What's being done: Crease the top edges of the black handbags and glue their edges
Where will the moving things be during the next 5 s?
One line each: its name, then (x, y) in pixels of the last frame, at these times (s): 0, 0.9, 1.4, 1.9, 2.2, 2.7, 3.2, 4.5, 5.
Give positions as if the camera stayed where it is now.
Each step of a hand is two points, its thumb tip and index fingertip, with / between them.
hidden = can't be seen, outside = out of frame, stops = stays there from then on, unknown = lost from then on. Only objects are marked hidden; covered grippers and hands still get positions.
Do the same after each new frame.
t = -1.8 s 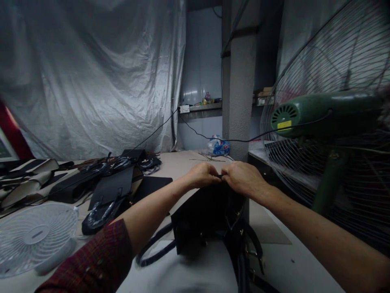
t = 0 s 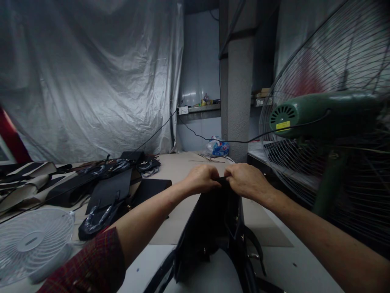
black handbag: (212, 224) (213, 224) (211, 228) (217, 232) (217, 234) (220, 235) (222, 235) (221, 234) (216, 229)
left hand: (218, 186)/(218, 181) (209, 180)/(207, 180) (192, 181)/(191, 181) (200, 186)/(215, 181) (210, 189)/(214, 187) (211, 182)/(211, 182) (210, 179)/(211, 180) (211, 180)/(209, 179) (196, 192)/(198, 178)
right hand: (230, 178)/(227, 180) (233, 173)/(233, 169) (231, 181)/(231, 184) (243, 208)/(244, 202) (244, 206)/(243, 204) (248, 193)/(248, 193) (244, 186)/(246, 191) (221, 179)/(221, 182) (224, 181)/(224, 184)

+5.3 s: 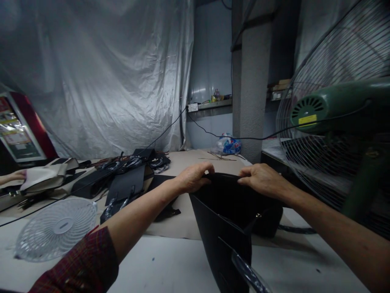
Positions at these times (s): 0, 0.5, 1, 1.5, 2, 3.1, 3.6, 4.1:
black handbag: (232, 226) (234, 226) (236, 228) (235, 226) (234, 228) (235, 226) (236, 222) (233, 219)
left hand: (210, 183)/(214, 175) (215, 181)/(216, 177) (215, 177)/(213, 178) (215, 176)/(214, 177) (216, 179)/(214, 172) (209, 189)/(210, 182) (208, 183)/(206, 183) (209, 177)/(203, 181)
right hand: (241, 180)/(241, 184) (242, 181)/(241, 185) (242, 181)/(242, 186) (231, 178)/(231, 180) (221, 175)/(220, 177) (218, 174)/(218, 178) (218, 176)/(216, 177) (221, 175)/(222, 172)

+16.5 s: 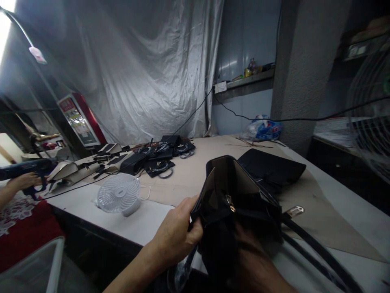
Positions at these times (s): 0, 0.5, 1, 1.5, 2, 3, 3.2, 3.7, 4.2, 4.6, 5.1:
black handbag: (235, 212) (231, 203) (222, 212) (213, 201) (212, 204) (215, 205) (217, 204) (215, 203) (215, 202) (214, 200) (215, 198)
left hand: (196, 221)/(208, 199) (192, 223)/(206, 200) (174, 219)/(193, 208) (177, 206)/(189, 200) (183, 200)/(189, 191) (182, 189)/(183, 196) (183, 191)/(184, 197) (185, 193)/(185, 200) (192, 185)/(192, 186) (203, 178)/(206, 179) (203, 180)/(204, 182)
right hand: (228, 246)/(218, 225) (227, 185)/(225, 178) unknown

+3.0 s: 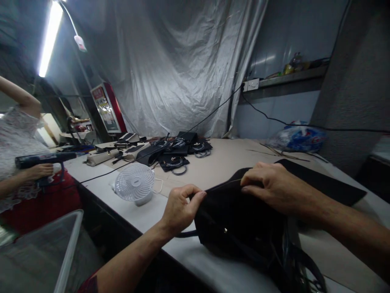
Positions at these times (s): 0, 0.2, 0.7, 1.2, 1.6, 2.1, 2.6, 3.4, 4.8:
black handbag: (244, 220) (247, 220) (244, 218) (243, 217) (241, 212) (242, 211) (237, 211) (239, 212) (235, 216)
left hand: (204, 193)/(204, 200) (205, 195)/(205, 202) (208, 198)/(207, 205) (217, 191)/(215, 191) (230, 185)/(232, 186) (230, 187)/(230, 189) (224, 183)/(225, 184) (243, 174)/(240, 171) (209, 175)/(205, 176)
right hand: (242, 188)/(243, 193) (243, 182)/(242, 183) (240, 178)/(230, 174) (241, 178)/(239, 184) (253, 177)/(247, 175) (254, 172)/(242, 166) (249, 175)/(243, 175) (253, 172)/(247, 166) (291, 212)/(286, 194)

